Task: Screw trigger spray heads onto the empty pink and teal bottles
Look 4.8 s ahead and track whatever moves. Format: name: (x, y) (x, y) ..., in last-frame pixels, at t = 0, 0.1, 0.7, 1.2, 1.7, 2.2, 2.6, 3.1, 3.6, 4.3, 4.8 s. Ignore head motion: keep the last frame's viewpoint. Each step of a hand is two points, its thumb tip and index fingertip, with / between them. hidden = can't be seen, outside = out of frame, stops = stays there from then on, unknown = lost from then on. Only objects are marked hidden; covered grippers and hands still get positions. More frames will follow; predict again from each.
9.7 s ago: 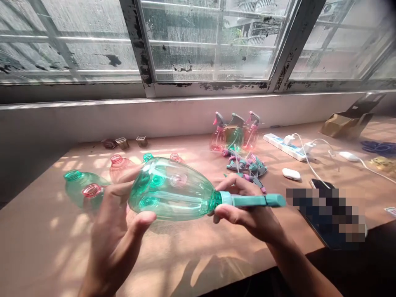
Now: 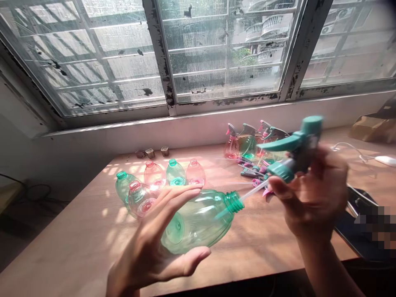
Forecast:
translucent teal bottle: (199, 219) (200, 217) (199, 222) (200, 189) (190, 200) (196, 198) (194, 204) (196, 187) (195, 190) (198, 182) (203, 180)
teal and grey trigger spray head: (298, 151) (270, 161) (281, 196) (298, 214) (275, 211) (276, 199) (279, 201) (274, 199) (272, 202) (277, 194) (285, 188)
left hand: (204, 242)/(199, 193) (207, 242)/(198, 190) (208, 250)/(199, 212) (189, 219)/(181, 171) (190, 233)/(181, 184) (190, 217)/(160, 169) (194, 234)/(158, 166) (189, 209)/(176, 168) (184, 215)/(166, 167) (175, 210)/(154, 172) (172, 206)/(149, 183)
right hand: (269, 180)/(305, 146) (249, 192)/(275, 155) (248, 229)/(237, 200) (238, 210)/(250, 197) (230, 220)/(238, 206) (231, 216)/(241, 197) (234, 214)/(241, 195) (231, 205)/(243, 192) (230, 209)/(239, 191) (232, 201)/(243, 185) (239, 199)/(247, 185)

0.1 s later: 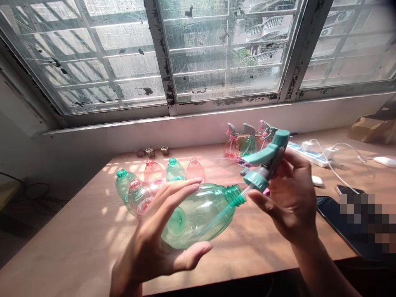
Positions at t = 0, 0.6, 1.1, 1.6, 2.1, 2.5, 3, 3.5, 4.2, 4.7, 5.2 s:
translucent teal bottle: (201, 214) (199, 219) (201, 187) (191, 198) (196, 196) (195, 202) (197, 185) (195, 188) (199, 180) (204, 179) (198, 181)
teal and grey trigger spray head: (270, 159) (281, 194) (298, 212) (275, 209) (276, 198) (279, 199) (274, 198) (272, 200) (277, 193) (285, 187) (280, 200)
left hand: (207, 239)/(199, 187) (209, 248)/(200, 209) (189, 216)/(182, 169) (190, 231)/(181, 183) (190, 215)/(161, 167) (194, 231)/(160, 164) (190, 207)/(177, 166) (185, 213)/(167, 165) (176, 208)/(155, 170) (172, 203)/(150, 180) (169, 202)/(160, 177)
right hand: (250, 190)/(276, 154) (249, 226)/(237, 198) (238, 208)/(251, 195) (230, 218)/(238, 203) (231, 214)/(242, 195) (234, 211)/(241, 193) (231, 204)/(243, 190) (230, 207)/(239, 189) (233, 200)/(243, 184) (240, 197)/(247, 184) (233, 206)/(246, 188)

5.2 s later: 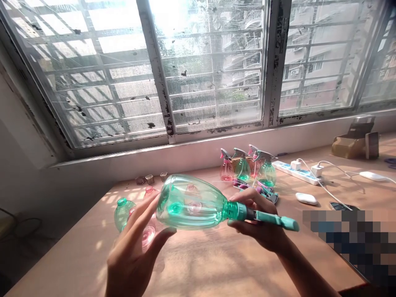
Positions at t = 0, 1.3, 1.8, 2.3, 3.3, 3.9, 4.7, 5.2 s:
translucent teal bottle: (192, 203) (188, 210) (198, 205) (204, 204) (201, 203) (198, 204) (200, 196) (197, 203)
teal and grey trigger spray head: (265, 218) (263, 238) (275, 218) (268, 197) (261, 202) (259, 206) (255, 194) (257, 201)
left hand: (167, 224)/(160, 200) (167, 225)/(154, 199) (169, 227)/(154, 200) (180, 232)/(166, 206) (178, 212)/(170, 203) (174, 212)/(173, 199) (180, 218)/(169, 196) (175, 217)/(173, 195)
right hand: (224, 226)/(233, 207) (223, 232)/(227, 213) (233, 226)/(239, 208) (242, 211)/(240, 199) (228, 209)/(233, 196) (226, 218)/(232, 208) (229, 202)/(231, 197) (226, 212)/(229, 204)

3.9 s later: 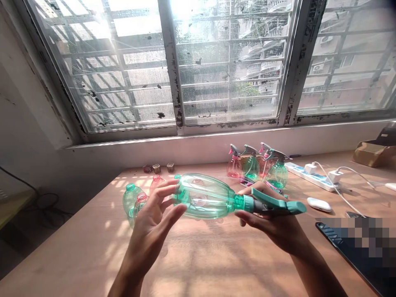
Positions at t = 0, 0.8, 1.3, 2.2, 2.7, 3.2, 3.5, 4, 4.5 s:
translucent teal bottle: (207, 196) (209, 188) (206, 195) (209, 188) (212, 190) (207, 189) (214, 188) (212, 187) (208, 202)
teal and grey trigger spray head: (272, 205) (268, 193) (270, 199) (273, 197) (277, 194) (273, 197) (281, 195) (279, 195) (278, 208)
left hand: (182, 201)/(181, 189) (187, 208)/(178, 186) (183, 206)/(183, 184) (190, 209)/(182, 184) (190, 207)/(184, 185) (186, 205)/(184, 189) (193, 215)/(186, 191) (186, 205)/(185, 188) (181, 203)/(185, 198)
right hand: (235, 213)/(242, 204) (239, 198)/(241, 193) (236, 207)/(239, 199) (236, 204)/(241, 194) (242, 200)/(245, 191) (238, 202)/(243, 192) (246, 199)/(247, 189) (244, 200)/(244, 190) (238, 215)/(245, 202)

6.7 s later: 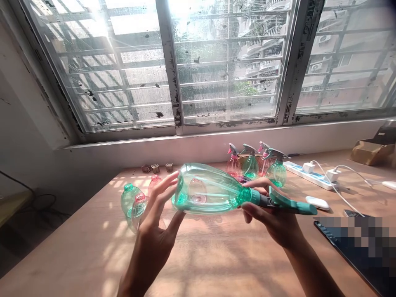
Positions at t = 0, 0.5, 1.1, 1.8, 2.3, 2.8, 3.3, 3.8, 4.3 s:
translucent teal bottle: (209, 189) (206, 193) (205, 194) (203, 195) (204, 190) (205, 187) (204, 190) (202, 190) (208, 187)
teal and grey trigger spray head: (280, 202) (275, 209) (275, 209) (272, 212) (271, 202) (272, 197) (272, 201) (269, 207) (275, 199)
left hand: (188, 206)/(184, 184) (181, 204)/(184, 186) (184, 203)/(185, 192) (186, 206)/(183, 189) (193, 211)/(182, 183) (194, 209)/(182, 182) (187, 205)/(186, 187) (184, 201)/(184, 182) (195, 206)/(187, 181)
right hand: (239, 204)/(243, 192) (234, 210)/(242, 198) (235, 211)/(242, 198) (232, 217)/(241, 202) (233, 209)/(239, 199) (238, 204)/(237, 195) (236, 206)/(239, 195) (230, 209)/(237, 197) (237, 203)/(241, 192)

